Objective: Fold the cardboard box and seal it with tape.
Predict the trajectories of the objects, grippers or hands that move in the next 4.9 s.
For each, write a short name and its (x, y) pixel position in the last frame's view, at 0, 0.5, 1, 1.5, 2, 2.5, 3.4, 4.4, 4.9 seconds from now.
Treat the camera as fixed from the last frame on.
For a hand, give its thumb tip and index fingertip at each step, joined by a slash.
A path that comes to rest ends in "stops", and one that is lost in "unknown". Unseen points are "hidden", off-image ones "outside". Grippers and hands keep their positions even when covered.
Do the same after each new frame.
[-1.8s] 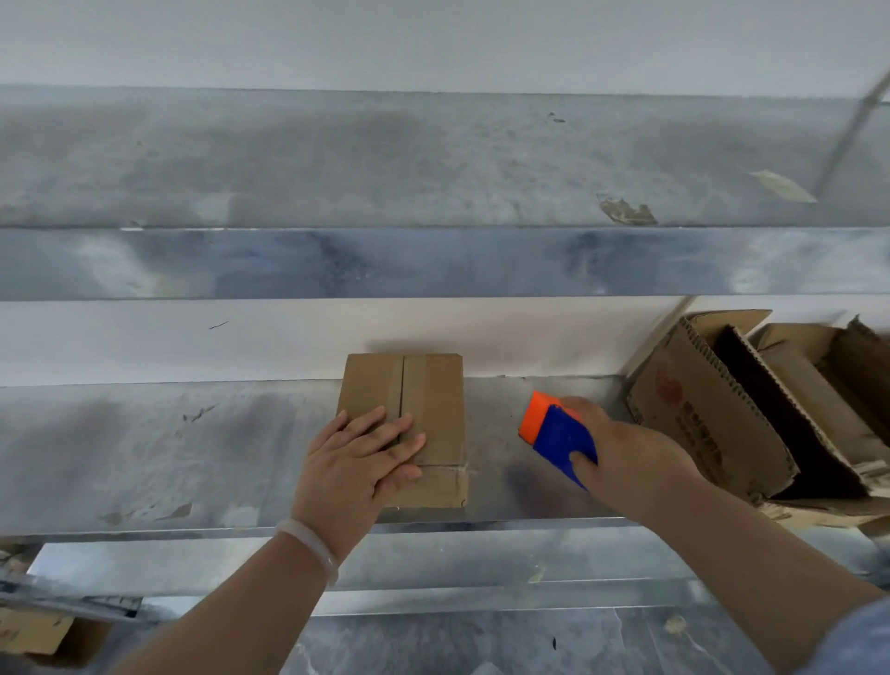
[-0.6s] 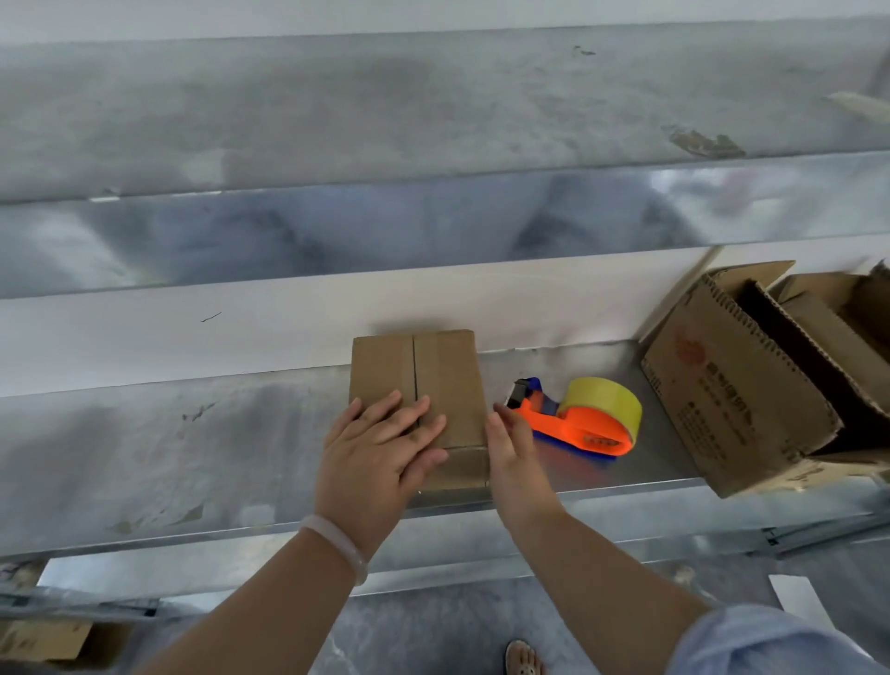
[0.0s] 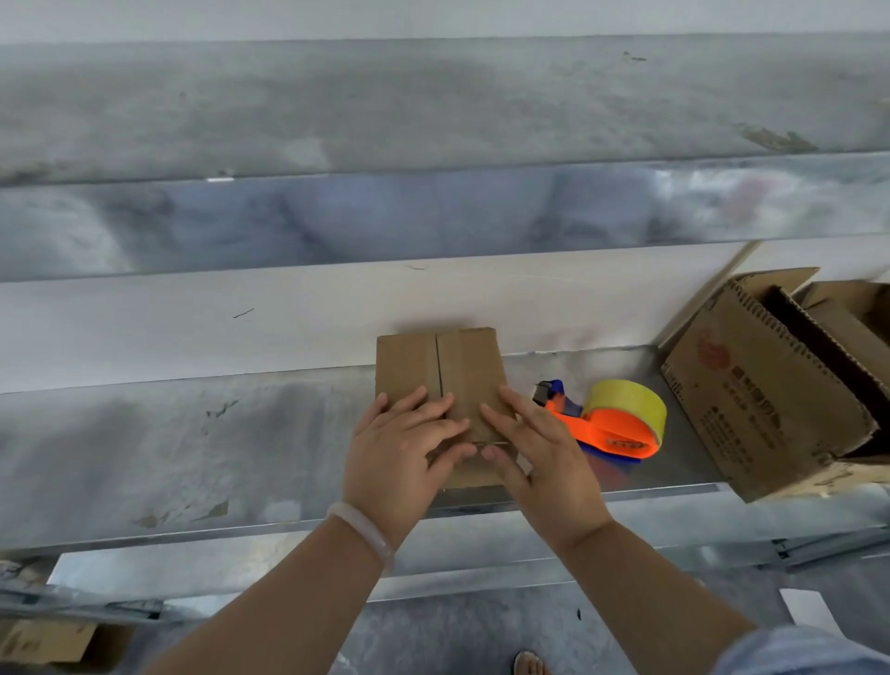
small brown cardboard box with white label: (442, 405) (443, 406) (441, 400) (441, 400) (439, 402) (422, 442) (427, 441) (476, 400) (476, 400)
left hand: (468, 442)/(464, 426) (405, 448)/(424, 407) (444, 415)/(377, 368) (392, 412)/(371, 378) (368, 413)/(375, 384) (381, 413)/(352, 369) (406, 447)/(374, 403) (639, 433)/(637, 445) (614, 405)/(625, 408)
right hand: (489, 443)/(483, 406) (500, 440)/(490, 406) (456, 421)/(511, 378) (493, 410)/(514, 378) (503, 410)/(510, 381) (491, 404)/(528, 385) (468, 460)/(518, 409) (614, 432)/(619, 428) (666, 423)/(626, 421)

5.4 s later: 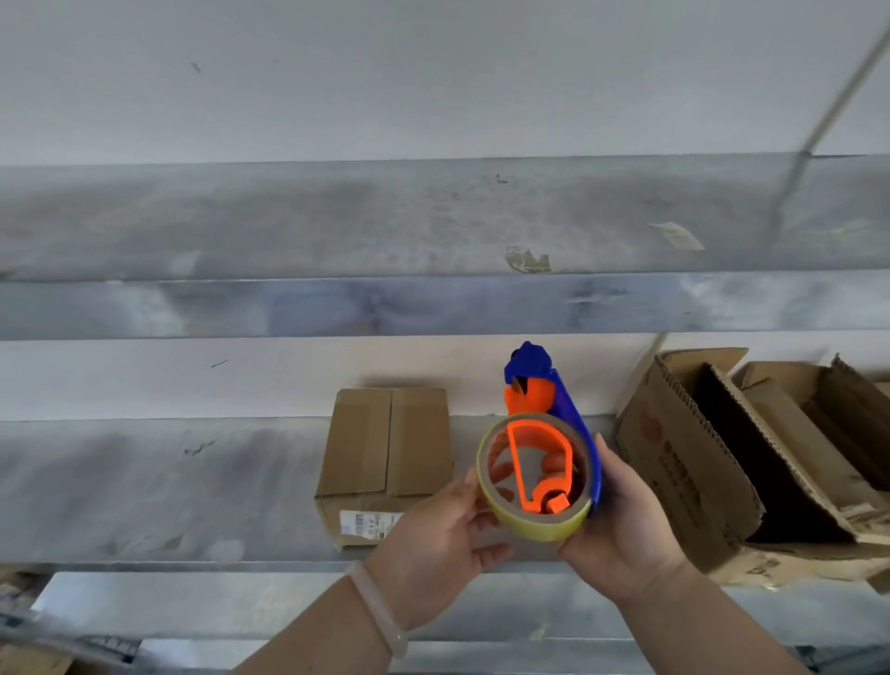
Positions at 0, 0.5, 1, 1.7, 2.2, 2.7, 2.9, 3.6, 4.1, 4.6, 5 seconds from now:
small brown cardboard box with white label: (387, 462) (387, 462) (387, 462) (387, 462) (387, 462) (387, 462) (387, 462) (387, 462) (387, 462) (374, 446) (376, 447)
orange and blue tape dispenser: (538, 452) (509, 513) (488, 514) (479, 501) (514, 501) (522, 490) (514, 486) (516, 485) (505, 489) (505, 487) (549, 491)
left hand: (486, 469)/(518, 473) (420, 435)/(440, 460) (409, 496)/(428, 487) (389, 472)/(410, 469) (334, 462)/(337, 466) (298, 478)/(307, 482) (304, 487)/(310, 489) (318, 481)/(321, 510) (321, 452)/(328, 429) (406, 482)/(414, 470) (407, 483)/(416, 468)
right hand: (580, 442)/(525, 428) (526, 515)/(499, 462) (495, 535)/(471, 488) (483, 522)/(460, 476) (518, 509)/(498, 468) (520, 498)/(498, 463) (510, 494)/(490, 460) (515, 492)/(494, 460) (505, 497)/(486, 464) (506, 497)/(485, 462) (538, 500)/(516, 467)

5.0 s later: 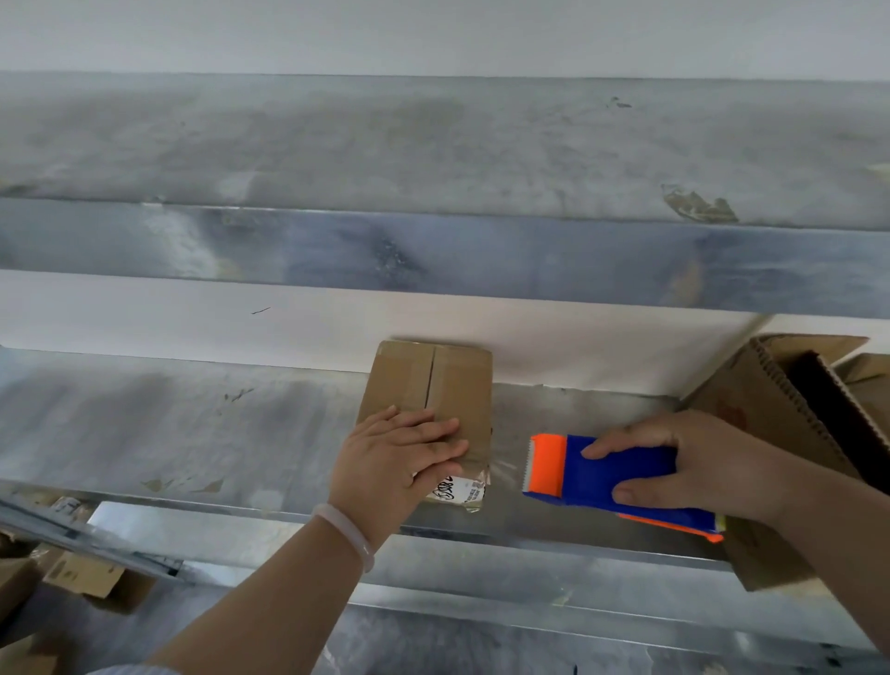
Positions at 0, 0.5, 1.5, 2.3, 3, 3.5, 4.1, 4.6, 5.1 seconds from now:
small brown cardboard box with white label: (428, 415) (435, 420) (441, 422) (417, 406) (382, 399) (391, 401) (375, 400) stops
orange and blue tape dispenser: (622, 482) (585, 485) (610, 465) (604, 471) stops
left hand: (458, 455)/(466, 439) (462, 460)/(469, 443) (458, 457)/(464, 436) (454, 459)/(462, 443) (383, 448)/(391, 394) (345, 457)/(369, 443) (352, 422)/(355, 395) (344, 410)/(364, 393) (364, 415)/(370, 392)
right hand: (611, 491)/(586, 452) (551, 481)/(528, 444) (609, 531)/(586, 481) (497, 443)/(498, 431) (469, 454)/(473, 416) (482, 463)/(495, 413) (476, 441)/(483, 410) (487, 436)/(486, 405) (462, 415)/(463, 395)

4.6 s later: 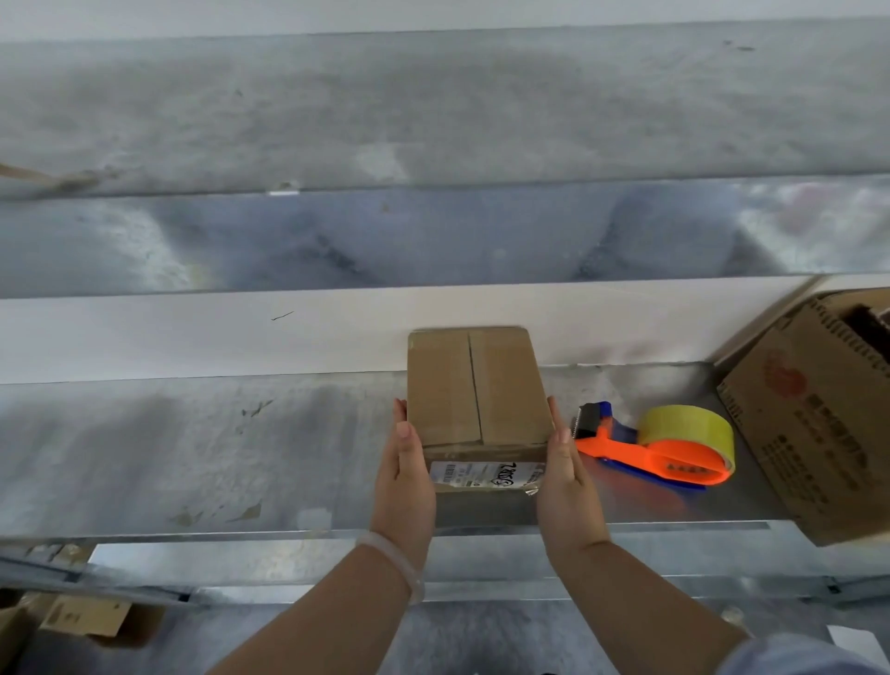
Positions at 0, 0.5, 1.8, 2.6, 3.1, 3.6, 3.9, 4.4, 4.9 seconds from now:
small brown cardboard box with white label: (477, 406) (476, 405) (459, 470) (452, 445) (458, 445) (455, 448) (454, 447) (414, 449) (92, 548)
left hand: (412, 417)/(411, 394) (420, 418)/(418, 392) (412, 436)/(406, 376) (435, 431)/(426, 378) (424, 407)/(393, 357) (412, 418)/(398, 377) (414, 418)/(394, 384) (358, 445)/(342, 406) (46, 566)/outside
right hand: (555, 425)/(546, 394) (527, 406)/(522, 385) (518, 436)/(508, 405) (482, 411)/(498, 381) (486, 414)/(516, 355) (497, 409)/(514, 362) (493, 411)/(519, 365) (475, 438)/(489, 373) (215, 515)/(204, 432)

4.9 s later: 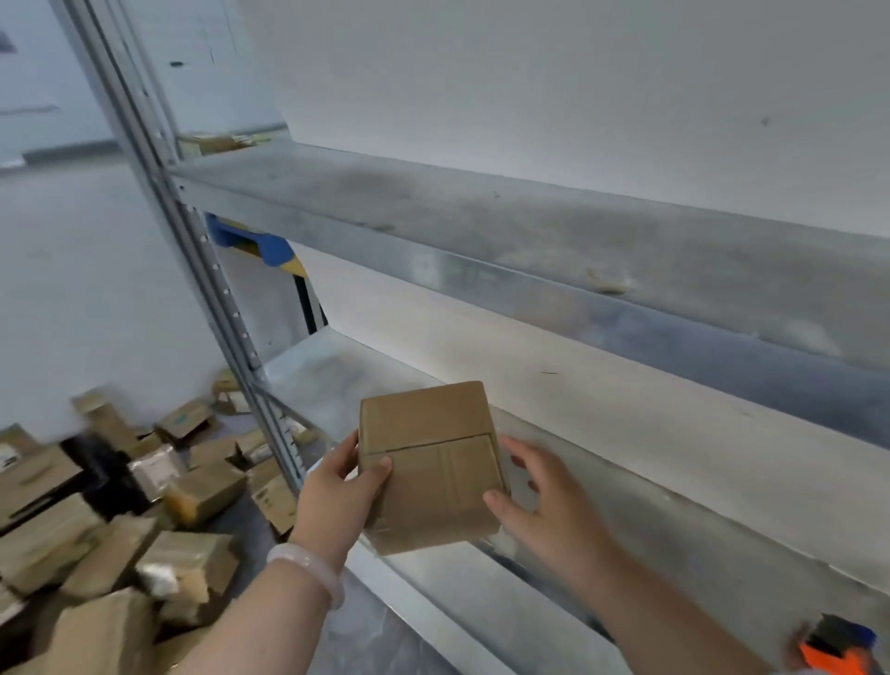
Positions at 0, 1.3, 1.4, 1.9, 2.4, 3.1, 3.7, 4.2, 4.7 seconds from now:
small brown cardboard box with white label: (432, 465) (296, 345) (284, 335) (279, 330) (262, 319) hidden hidden hidden hidden
left hand: (388, 460)/(379, 425) (281, 324)/(280, 307) (289, 325)/(289, 299) (281, 352)/(307, 327) (334, 364)/(366, 343) outside outside outside outside
right hand: (487, 489)/(499, 430) (317, 360)/(342, 325) (316, 358)/(342, 326) (301, 359)/(330, 325) (337, 393)/(387, 372) outside outside outside outside

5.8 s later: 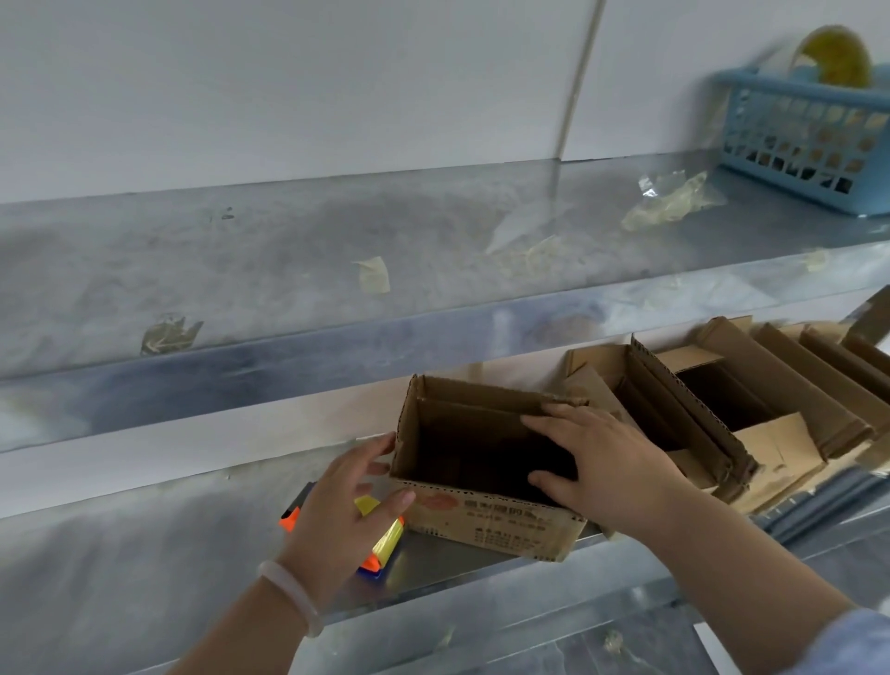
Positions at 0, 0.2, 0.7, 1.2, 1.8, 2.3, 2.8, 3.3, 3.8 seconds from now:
orange and blue tape dispenser: (364, 536) (364, 536) (364, 536) (364, 536) (364, 536) (364, 536) (318, 549) (287, 515) (476, 453)
cardboard box with red logo print: (487, 466) (493, 466) (502, 474) (499, 465) (494, 479) (474, 473) (436, 491) (432, 502) (407, 506)
left hand: (413, 492)/(402, 438) (435, 506)/(429, 454) (432, 442)/(440, 445) (438, 478)/(449, 420) (442, 456)/(437, 396) (378, 475)/(360, 453) (323, 549)/(323, 554) (256, 556)/(267, 519) (418, 487)/(452, 461)
right hand: (525, 471)/(517, 406) (517, 476)/(516, 397) (589, 467)/(594, 416) (558, 566)/(549, 475) (544, 470)/(550, 399) (503, 497)/(494, 424) (477, 504)/(450, 439) (469, 484)/(455, 421) (512, 419)/(454, 429)

